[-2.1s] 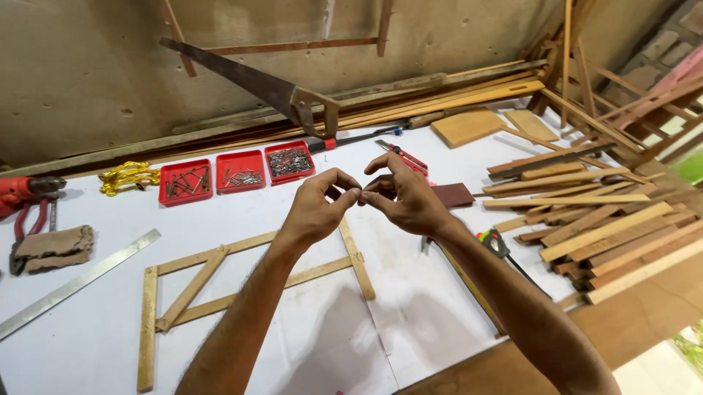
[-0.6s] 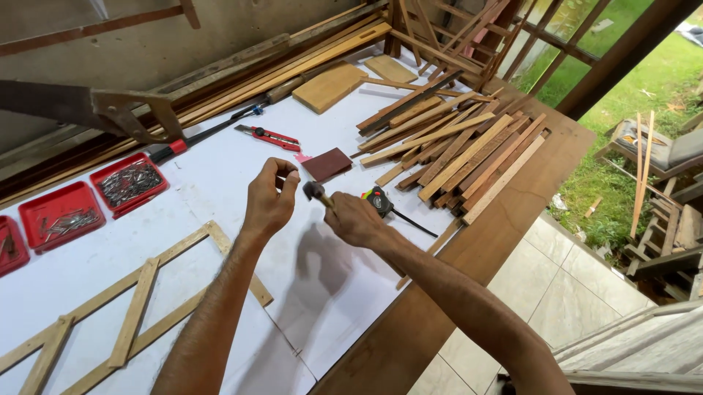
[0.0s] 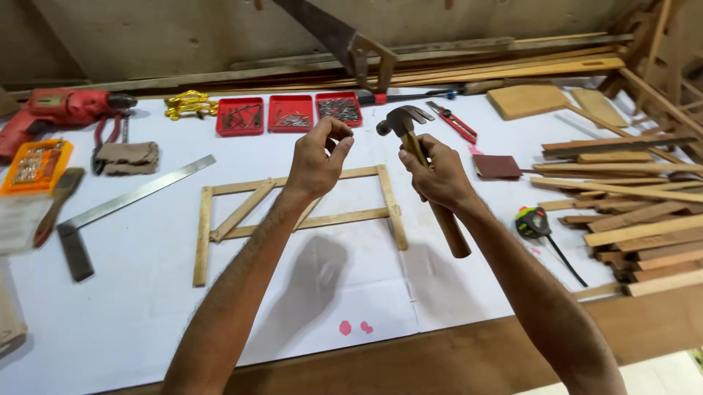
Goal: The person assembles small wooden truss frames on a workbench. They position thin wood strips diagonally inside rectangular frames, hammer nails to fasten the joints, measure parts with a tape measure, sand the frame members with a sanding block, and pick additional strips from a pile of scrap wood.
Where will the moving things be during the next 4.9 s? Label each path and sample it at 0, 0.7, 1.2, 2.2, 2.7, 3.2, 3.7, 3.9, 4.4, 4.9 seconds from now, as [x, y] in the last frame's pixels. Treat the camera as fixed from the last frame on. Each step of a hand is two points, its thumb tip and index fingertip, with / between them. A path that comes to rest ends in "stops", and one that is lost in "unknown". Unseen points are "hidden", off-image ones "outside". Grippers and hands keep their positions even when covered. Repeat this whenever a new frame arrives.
claw hammer with wooden handle: [428, 178] [324, 215] [327, 221] [329, 208] [327, 209] [334, 221] [329, 228] [329, 215] [326, 213] [332, 219]
left hand: [351, 138]/[347, 135] [275, 215]/[273, 212] [281, 219]/[280, 216] [284, 220]/[281, 219] [286, 220]/[283, 221] [286, 225]/[279, 215] [292, 230]/[282, 225] stops
right hand: [401, 151]/[405, 155] [305, 208]/[315, 210] [310, 221]/[317, 221] [310, 202]/[312, 198] [307, 205]/[310, 201] [308, 211]/[312, 211] [306, 225]/[314, 226] [305, 211]/[310, 208] [306, 206]/[310, 205] [311, 215]/[317, 215]

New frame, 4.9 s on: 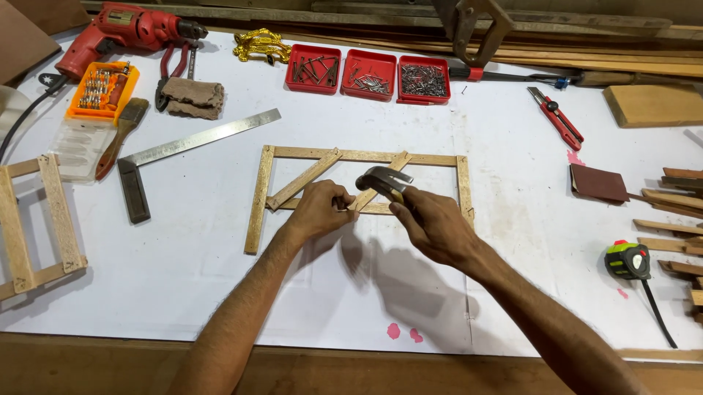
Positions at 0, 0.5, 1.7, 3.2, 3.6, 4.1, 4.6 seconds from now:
claw hammer with wooden handle: [424, 222] [421, 220] [407, 237] [576, 292] stops
wooden truss frame with diagonal braces: [362, 183] [362, 183] [362, 183] [362, 183] [358, 186] [366, 174] [368, 170]
left hand: [357, 216]/[350, 205] [358, 216]/[348, 208] [353, 217]/[345, 208] [484, 206]/[483, 174] [374, 198]/[357, 183] [382, 187]/[370, 178] [385, 183]/[375, 173]
right hand: [395, 208]/[399, 208] [393, 207]/[395, 204] [380, 224]/[385, 222] [497, 215]/[511, 197] [448, 209]/[470, 187] [458, 200]/[473, 182] [462, 192]/[475, 175]

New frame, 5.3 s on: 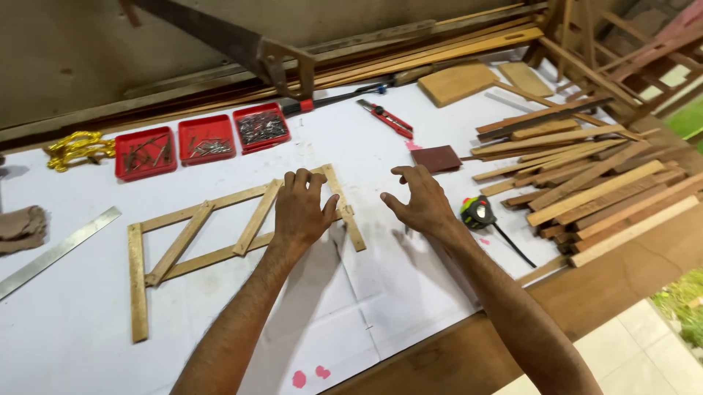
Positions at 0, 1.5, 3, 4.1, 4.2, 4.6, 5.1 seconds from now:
folded maroon sandpaper: [436, 159] [407, 143] [255, 234] [261, 223] [263, 217] [264, 214] [259, 225]
left hand: [335, 199]/[322, 181] [411, 154]/[398, 124] [248, 249]/[245, 236] [251, 237]/[247, 218] [254, 230]/[250, 212] [256, 225]/[252, 209] [253, 237]/[246, 221]
right hand: [386, 197]/[396, 172] [416, 163]/[419, 136] [277, 238]/[253, 227] [280, 244]/[261, 223] [275, 242]/[261, 220] [275, 236]/[264, 214] [270, 249]/[258, 229]

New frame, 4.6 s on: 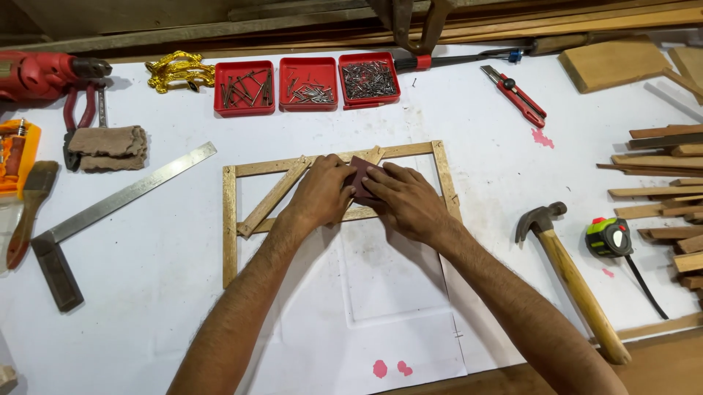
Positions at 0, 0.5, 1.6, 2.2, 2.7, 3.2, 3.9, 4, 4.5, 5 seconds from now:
folded maroon sandpaper: [364, 179] [360, 196] [364, 182] [353, 202] [369, 170] [354, 202] [365, 181] [364, 185] [361, 184] [390, 175]
left hand: [354, 190]/[352, 170] [352, 205]/[346, 185] [357, 185]/[355, 166] [347, 203]/[343, 183] [361, 177]/[357, 161] [345, 205]/[343, 181] [354, 187]/[349, 172] [352, 190]/[350, 170] [350, 192]/[348, 171] [374, 162]/[363, 155]
right hand: [373, 208]/[365, 181] [368, 223]/[359, 197] [371, 208]/[364, 179] [385, 214]/[356, 197] [379, 203]/[370, 171] [382, 223]/[358, 201] [372, 210]/[362, 180] [373, 212]/[363, 182] [377, 212]/[365, 186] [398, 185]/[378, 163]

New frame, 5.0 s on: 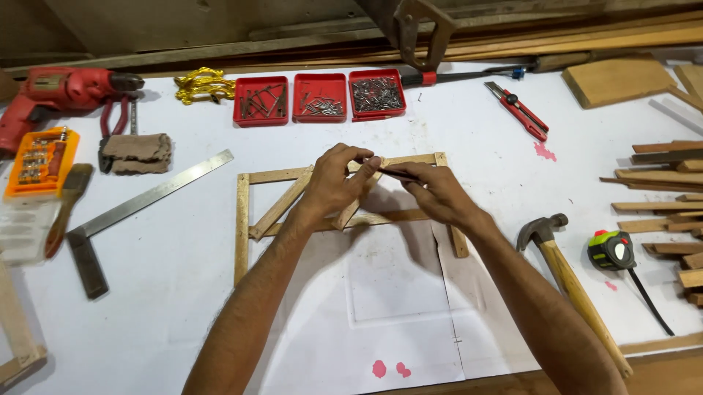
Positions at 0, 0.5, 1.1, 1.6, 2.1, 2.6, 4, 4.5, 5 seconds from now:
folded maroon sandpaper: [393, 173] [366, 193] [142, 204] [148, 241] [173, 240] [155, 234] stops
left hand: [380, 164]/[371, 158] [357, 173]/[346, 183] [25, 206]/[76, 213] [118, 252]/[89, 243] [143, 250]/[120, 235] [170, 218]/[140, 196] [364, 201]/[350, 189] [495, 137]/[484, 120] [505, 130]/[503, 106]
right hand: [403, 186]/[385, 166] [381, 151]/[375, 179] [108, 157]/[126, 193] [142, 237]/[147, 212] [173, 236]/[181, 216] [205, 205]/[223, 189] [399, 193]/[403, 166] [517, 142]/[527, 124] [522, 121]/[536, 99]

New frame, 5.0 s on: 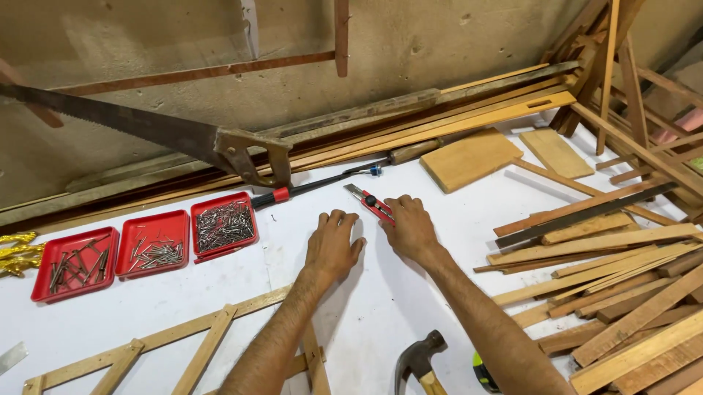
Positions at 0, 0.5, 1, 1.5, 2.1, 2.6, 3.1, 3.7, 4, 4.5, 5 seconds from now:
red utility knife: [376, 206] [377, 228] [261, 320] [109, 354] [111, 349] [118, 354] [128, 345] [153, 344] [217, 351] [327, 308] [327, 301]
left hand: [362, 243]/[355, 218] [358, 251]/[346, 224] [189, 342]/[221, 296] outside/[11, 340] outside outside/[8, 348] outside/[30, 345] outside/[44, 361] outside/[113, 343] [288, 381]/[257, 312] [292, 393]/[264, 305]
right hand: [380, 228]/[389, 204] [382, 259]/[386, 240] [230, 373]/[239, 342] outside/[62, 365] outside/[78, 358] outside/[94, 368] outside/[108, 364] outside/[141, 383] outside/[174, 374] [296, 328]/[299, 310] [288, 310]/[289, 295]

